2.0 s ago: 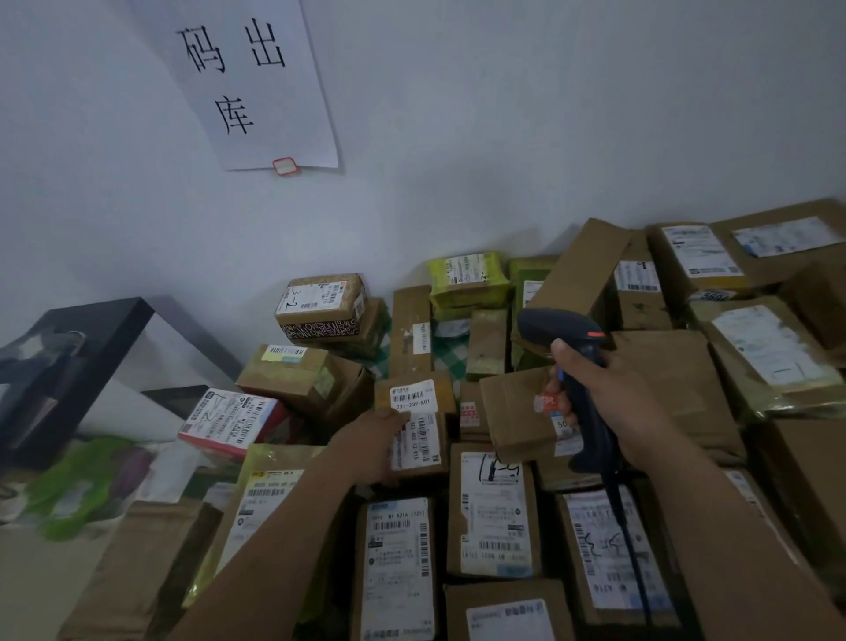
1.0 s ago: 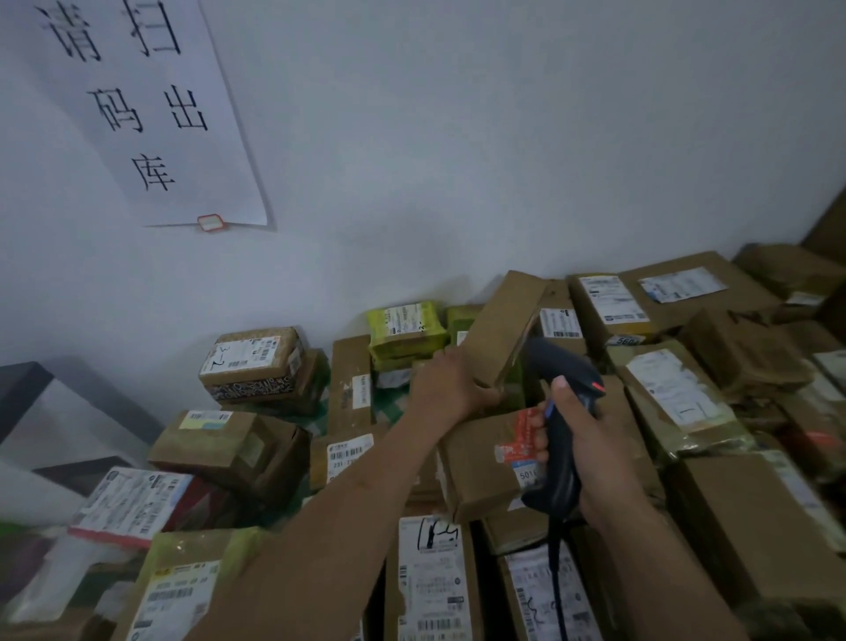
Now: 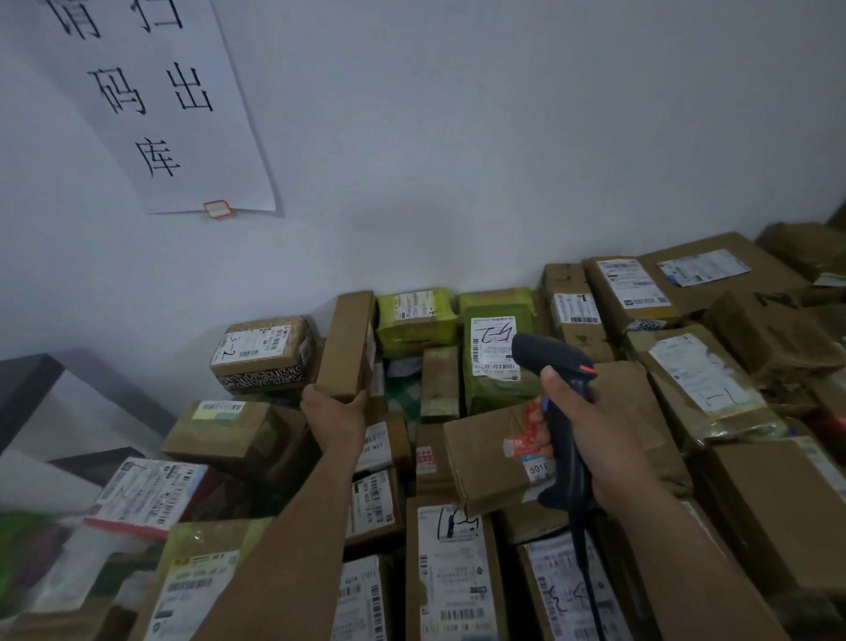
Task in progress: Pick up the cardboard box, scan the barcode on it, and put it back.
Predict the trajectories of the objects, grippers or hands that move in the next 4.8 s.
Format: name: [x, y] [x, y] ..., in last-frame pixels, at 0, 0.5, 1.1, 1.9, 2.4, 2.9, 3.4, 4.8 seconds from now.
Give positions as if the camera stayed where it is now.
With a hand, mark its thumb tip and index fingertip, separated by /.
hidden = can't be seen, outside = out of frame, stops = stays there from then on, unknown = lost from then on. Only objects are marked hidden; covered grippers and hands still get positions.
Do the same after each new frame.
black handheld barcode scanner: [562, 407] [565, 412] [563, 406] [546, 440] [504, 466] [503, 514] outside outside
cardboard box with red tape: [500, 457] [500, 457] [500, 457] [365, 417] [328, 461] [347, 475] [342, 502] [342, 502]
left hand: [365, 391]/[321, 387] [367, 399]/[320, 383] [383, 399]/[356, 386] [366, 465]/[313, 425] [354, 491]/[293, 455] [380, 512]/[331, 467] outside outside
right hand: [540, 367]/[540, 410] [542, 371]/[538, 414] [540, 366]/[539, 407] [520, 403]/[519, 442] [476, 429]/[480, 467] [471, 470]/[473, 510] outside outside

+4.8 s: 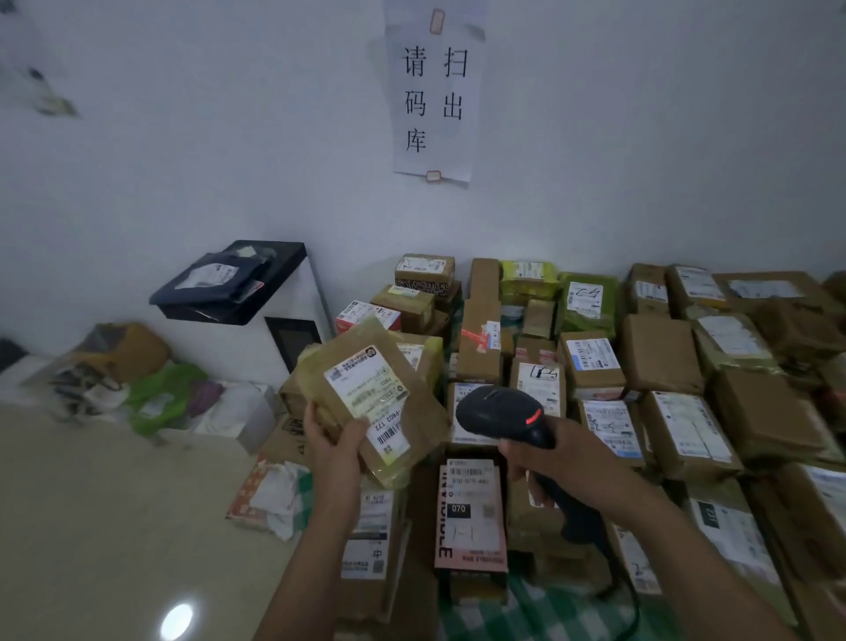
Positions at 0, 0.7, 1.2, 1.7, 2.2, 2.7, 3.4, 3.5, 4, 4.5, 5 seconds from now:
black handheld barcode scanner: [529, 443] [558, 458] [576, 469] [661, 466] [611, 447] [601, 447] [581, 408] [589, 408] [567, 434] [535, 477] [526, 480]
cardboard box wrapped in yellowish tape: [371, 400] [400, 408] [423, 411] [573, 455] [568, 440] stops
brown box with large white label: [467, 412] [467, 412] [467, 412] [467, 412] [467, 412] [468, 408] [498, 361] [502, 356] [422, 385] [379, 408] [379, 415]
left hand: [369, 419]/[315, 395] [402, 437]/[340, 387] [422, 436]/[362, 385] [547, 428]/[525, 422] [492, 422]/[466, 403] [494, 436]/[448, 403] [504, 383]/[452, 352] [508, 384]/[471, 351] [403, 393]/[368, 368] [354, 413]/[322, 383] [353, 419]/[325, 400]
right hand: [497, 444]/[509, 455] [527, 451]/[541, 480] [543, 457]/[548, 472] [631, 437]/[630, 471] [579, 424]/[580, 450] [572, 423]/[573, 453] [575, 378]/[557, 385] [584, 381]/[560, 386] [538, 412]/[541, 441] [498, 471]/[518, 490] [492, 478]/[509, 494]

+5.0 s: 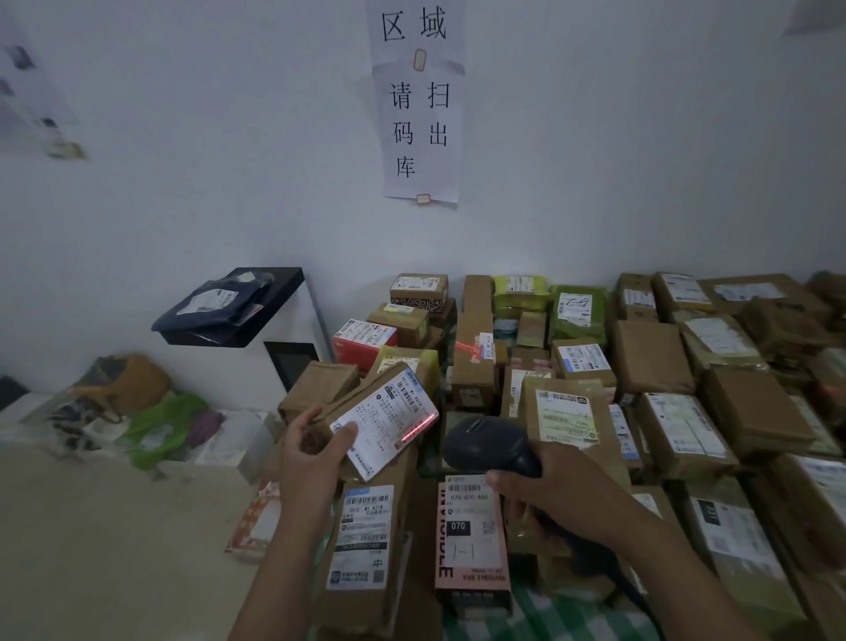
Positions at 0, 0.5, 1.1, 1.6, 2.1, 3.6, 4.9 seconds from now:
black handheld barcode scanner: [518, 473] [552, 447] [568, 426] [578, 424] [583, 423] [565, 414] [575, 413]
brown box with large white label: [375, 422] [369, 459] [360, 467] stops
brown box with black-marked label: [465, 440] [465, 440] [465, 440] [465, 440] [471, 445] [410, 345] [463, 409]
left hand: [350, 425]/[322, 408] [335, 458]/[332, 464] [480, 446]/[466, 419] [503, 464]/[442, 427] [496, 470]/[435, 432] [436, 396]/[382, 370] [469, 444]/[430, 412]
right hand: [484, 472]/[503, 488] [526, 424]/[534, 460] [544, 400]/[545, 441] [555, 392]/[558, 425] [559, 391]/[559, 421] [543, 390]/[538, 416] [552, 386]/[551, 414]

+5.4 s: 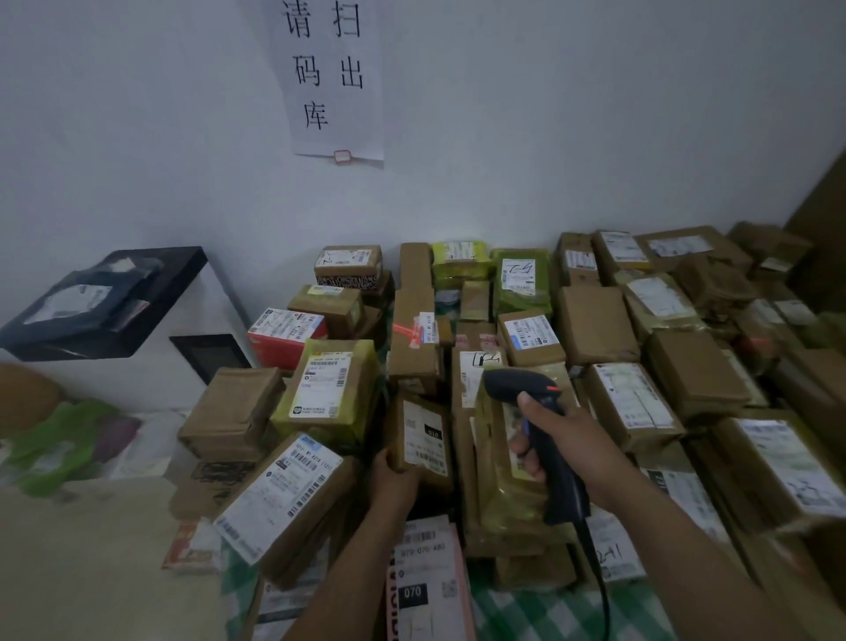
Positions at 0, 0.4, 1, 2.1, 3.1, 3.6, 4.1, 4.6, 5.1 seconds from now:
black handheld barcode scanner: [542, 431] [544, 432] [540, 433] [532, 429] [540, 471] [516, 555] [474, 533] [461, 534] [454, 518]
brown box with large white label: [287, 505] [287, 505] [287, 505] [405, 424] [412, 415] stops
pink and black box: [430, 584] [430, 584] [430, 584] [430, 584] [430, 584] [405, 559] [378, 523] [286, 498] [292, 492]
left hand: [422, 468]/[394, 449] [425, 473]/[409, 456] [424, 455]/[415, 419] [436, 428]/[386, 399] [448, 558]/[379, 515] [447, 563]/[339, 546] [371, 577]/[335, 519] [296, 558]/[240, 527] [300, 549]/[243, 515]
right hand: [515, 396]/[512, 431] [520, 399]/[518, 433] [517, 399]/[514, 435] [506, 393]/[509, 435] [504, 445]/[505, 473] [474, 553]/[480, 559] [443, 529]/[443, 536] [431, 532]/[429, 535] [422, 504]/[428, 527]

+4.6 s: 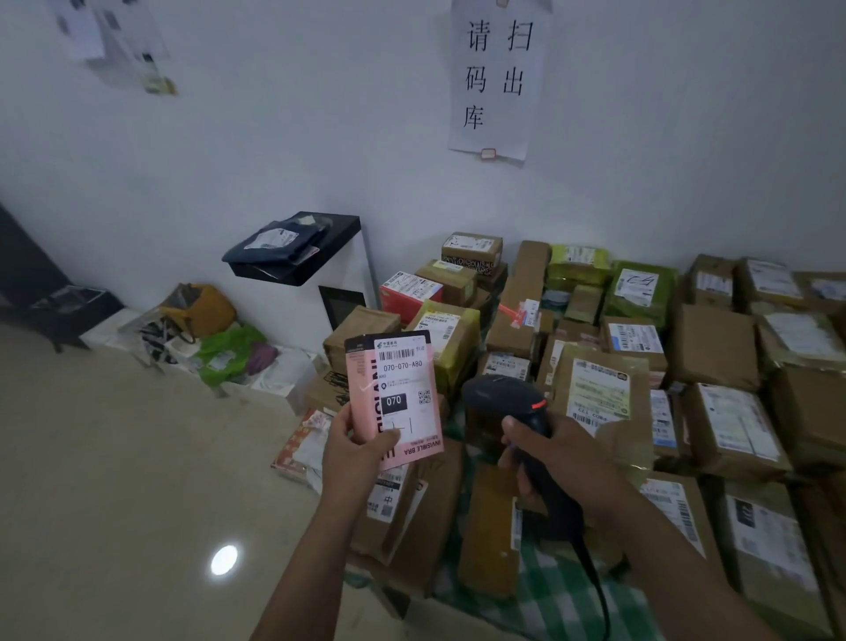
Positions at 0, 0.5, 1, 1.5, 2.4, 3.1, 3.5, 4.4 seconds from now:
black handheld barcode scanner: [526, 436] [523, 422] [510, 430] [537, 451] [616, 575] outside outside [645, 616]
pink and black box: [394, 398] [397, 399] [388, 429] [379, 432] stops
small flat amber-taped box: [492, 529] [492, 529] [492, 529] [492, 529] [491, 560] [417, 633] outside [493, 528]
left hand: [396, 432]/[364, 400] [399, 431]/[364, 398] [365, 436]/[368, 434] [415, 449]/[399, 419] [473, 570]/[450, 548] [386, 593]/[379, 577] [396, 611]/[385, 586] [495, 568]/[473, 541]
right hand: [504, 419]/[499, 437] [502, 398]/[500, 430] [487, 408]/[487, 432] [514, 436]/[513, 456] [591, 581]/[597, 580] outside outside [607, 595]/[623, 625]

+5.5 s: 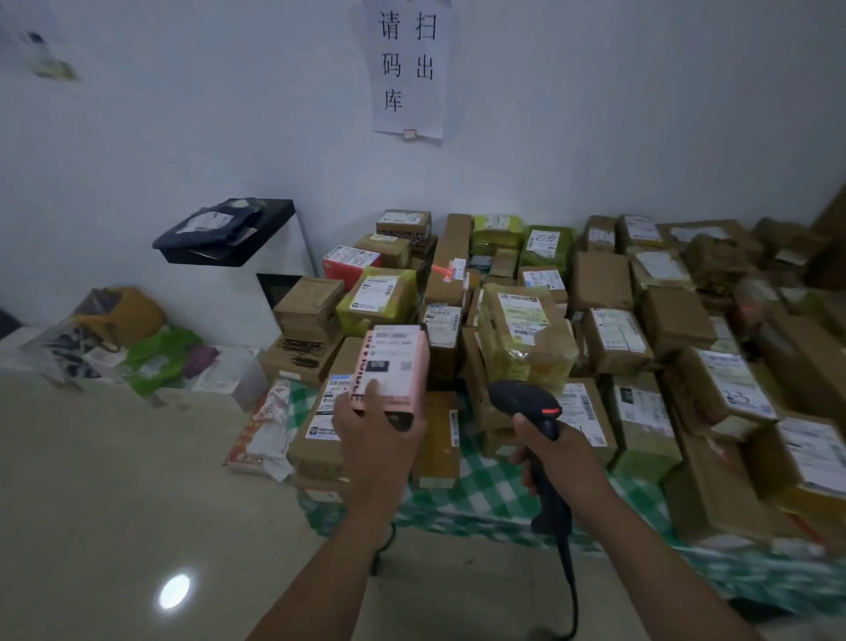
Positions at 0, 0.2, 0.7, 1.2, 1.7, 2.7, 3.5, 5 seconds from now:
black handheld barcode scanner: [539, 440] [558, 443] [614, 406] [584, 343] [487, 375] [412, 380] [261, 341] [346, 354]
cardboard box wrapped in yellowish tape: [526, 332] [526, 332] [526, 332] [516, 330] [426, 362] [436, 361] stops
pink and black box: [391, 371] [421, 419] [427, 417] [427, 417] [427, 417] [427, 417] hidden hidden
long cardboard box with blue and white label: [330, 410] [330, 410] [330, 410] [330, 410] [330, 410] [341, 381] [171, 313] [235, 317]
left hand: [420, 417]/[373, 387] [452, 456]/[406, 428] [499, 370]/[468, 349] [518, 339]/[506, 328] [414, 381]/[403, 361] [360, 431]/[300, 407] [207, 368]/[201, 339] [273, 375]/[239, 335]
right hand: [512, 417]/[517, 445] [530, 419]/[534, 446] [592, 385]/[590, 411] [568, 319]/[562, 339] [464, 361]/[469, 378] [388, 376]/[400, 394] [235, 333]/[255, 339] [319, 335]/[337, 369]

